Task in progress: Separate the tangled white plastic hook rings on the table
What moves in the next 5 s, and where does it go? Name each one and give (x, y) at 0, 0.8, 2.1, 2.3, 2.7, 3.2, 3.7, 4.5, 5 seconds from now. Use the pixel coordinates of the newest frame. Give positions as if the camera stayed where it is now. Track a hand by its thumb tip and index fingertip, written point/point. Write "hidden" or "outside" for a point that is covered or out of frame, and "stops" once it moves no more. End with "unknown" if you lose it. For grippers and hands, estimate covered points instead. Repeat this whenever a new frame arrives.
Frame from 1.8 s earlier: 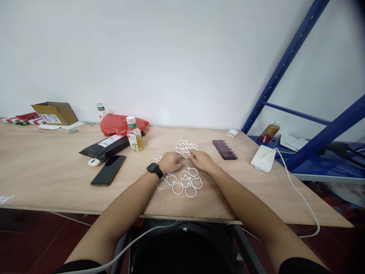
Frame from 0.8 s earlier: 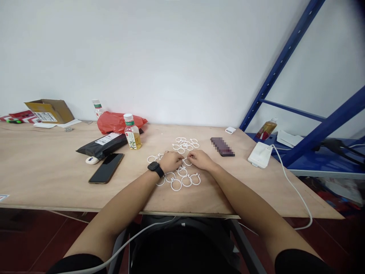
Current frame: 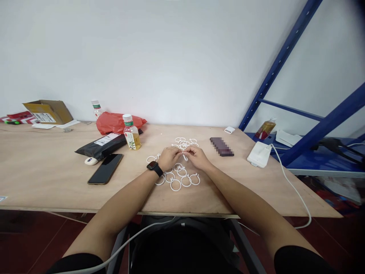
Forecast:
white plastic hook ring: hidden (170, 162) (170, 162) (170, 162) (170, 162) (170, 162) (169, 163) (181, 154) (180, 155)
left hand: (184, 153)/(182, 156) (170, 152)/(173, 152) (183, 153)/(184, 153) (183, 153)/(181, 153) (183, 153)/(183, 153) (181, 150)/(181, 149) (169, 157)/(175, 155) (182, 153)/(182, 151) (183, 152)/(183, 152)
right hand: (184, 152)/(183, 153) (185, 156)/(184, 156) (184, 153)/(181, 153) (183, 153)/(180, 150) (184, 152)/(183, 153) (183, 153)/(178, 147) (188, 150)/(185, 143) (183, 152)/(180, 151) (183, 151)/(181, 151)

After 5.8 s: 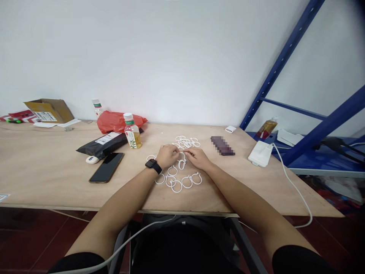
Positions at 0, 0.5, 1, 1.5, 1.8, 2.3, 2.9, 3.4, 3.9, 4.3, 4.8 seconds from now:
white plastic hook ring: (181, 164) (177, 159) (178, 161) (179, 163) (179, 163) (179, 163) (179, 163) (178, 163) (182, 153) (182, 154) (188, 148)
left hand: (179, 153)/(179, 155) (179, 149)/(178, 149) (174, 143)/(174, 140) (177, 150)/(177, 151) (180, 152)/(181, 140) (183, 151)/(183, 153) (181, 151)/(182, 153) (179, 162)/(181, 161) (183, 153)/(185, 153) (183, 150)/(184, 150) (174, 169)/(177, 161)
right hand: (185, 153)/(181, 152) (183, 155)/(181, 152) (193, 147)/(190, 146) (187, 150)/(184, 148) (187, 150)/(185, 148) (184, 152)/(182, 150) (184, 151)/(186, 150) (185, 157)/(183, 156) (184, 152)/(182, 152) (185, 150)/(182, 148) (191, 146)/(190, 140)

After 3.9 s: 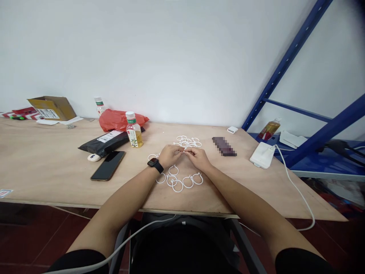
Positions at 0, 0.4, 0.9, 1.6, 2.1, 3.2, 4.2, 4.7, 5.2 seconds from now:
white plastic hook ring: (183, 153) (183, 153) (189, 147) hidden hidden hidden hidden hidden hidden
white plastic hook ring: (173, 170) (173, 170) (173, 170) (183, 153) (183, 154) hidden hidden hidden hidden
white plastic hook ring: hidden hidden hidden hidden hidden (172, 153) (187, 156) (191, 152) hidden
white plastic hook ring: (152, 158) (152, 158) (152, 158) (152, 158) (152, 158) (152, 158) (152, 158) (152, 158) (167, 152)
left hand: (184, 152)/(186, 152) (185, 150)/(185, 149) (175, 168)/(178, 161) (184, 155)/(183, 153) (183, 153)/(183, 154) (170, 150)/(171, 150) (185, 154)/(186, 154) (165, 146)/(167, 145) (165, 150)/(166, 150)
right hand: (185, 152)/(183, 152) (186, 150)/(183, 148) (193, 146)/(191, 140) (184, 153)/(181, 154) (184, 153)/(182, 153) (185, 154)/(183, 150) (186, 152)/(182, 151) (193, 147)/(191, 140) (187, 151)/(184, 148)

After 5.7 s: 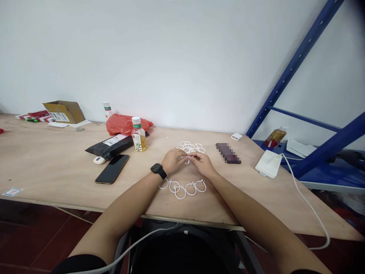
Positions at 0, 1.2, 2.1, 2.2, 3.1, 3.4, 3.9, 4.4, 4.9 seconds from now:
white plastic hook ring: hidden hidden hidden hidden (163, 167) (173, 162) (175, 162) (183, 160) (183, 158)
left hand: (189, 158)/(189, 157) (182, 157)/(181, 156) (186, 158)/(186, 159) (186, 158)/(185, 160) (164, 167)/(161, 164) (173, 160)/(172, 157) (175, 163)/(179, 163) (181, 159)/(188, 159) (182, 155)/(188, 157)

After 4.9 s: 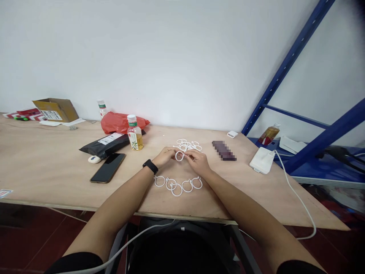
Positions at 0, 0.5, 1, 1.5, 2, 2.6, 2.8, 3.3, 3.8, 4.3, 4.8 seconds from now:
white plastic hook ring: (179, 156) (181, 153) (182, 153) (188, 153) hidden hidden hidden hidden hidden hidden hidden
white plastic hook ring: (160, 181) (160, 181) (160, 181) (160, 181) (169, 168) (178, 155) (181, 155) (183, 156) hidden hidden hidden
white plastic hook ring: (177, 190) (177, 190) (177, 190) (177, 190) (177, 190) (177, 190) (177, 190) (177, 190) (176, 186) (178, 158) (182, 154)
left hand: (179, 153)/(184, 155) (185, 155)/(184, 156) (183, 155)/(182, 157) (165, 172)/(168, 165) (167, 166)/(169, 164) (177, 157)/(180, 155) (180, 154)/(182, 151) (185, 155)/(183, 157) (170, 184)/(174, 175) (177, 153)/(178, 152) (182, 152)/(181, 150)
right hand: (186, 155)/(183, 153) (185, 155)/(183, 154) (186, 155)/(184, 155) (191, 151)/(191, 151) (191, 151)/(190, 153) (182, 158)/(179, 157) (185, 154)/(183, 154) (185, 155)/(183, 155) (191, 152)/(188, 150) (183, 157)/(181, 154) (184, 157)/(181, 154)

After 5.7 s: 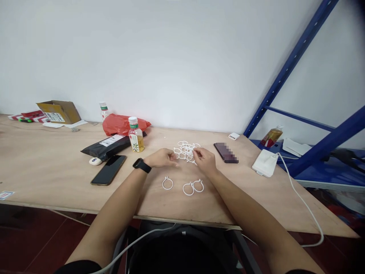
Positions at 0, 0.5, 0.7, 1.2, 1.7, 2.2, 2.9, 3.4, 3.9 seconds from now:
white plastic hook ring: (168, 184) (177, 167) (181, 164) (184, 162) (186, 156) hidden hidden hidden hidden
white plastic hook ring: (188, 190) (188, 190) (188, 190) (188, 190) (188, 190) (185, 181) (186, 159) (187, 159) (191, 156)
left hand: (179, 167)/(176, 161) (176, 162)/(178, 162) (182, 159)/(182, 159) (186, 159)/(184, 161) (184, 156)/(185, 154) (187, 178)/(186, 176) (187, 158)/(188, 156) (186, 156)/(185, 156) (188, 157)/(188, 157)
right hand: (194, 152)/(191, 150) (186, 159)/(183, 156) (184, 159)/(181, 157) (185, 159)/(184, 159) (188, 155)/(187, 156) (191, 155)/(189, 155) (187, 157)/(185, 155) (186, 157)/(185, 156) (191, 152)/(189, 150)

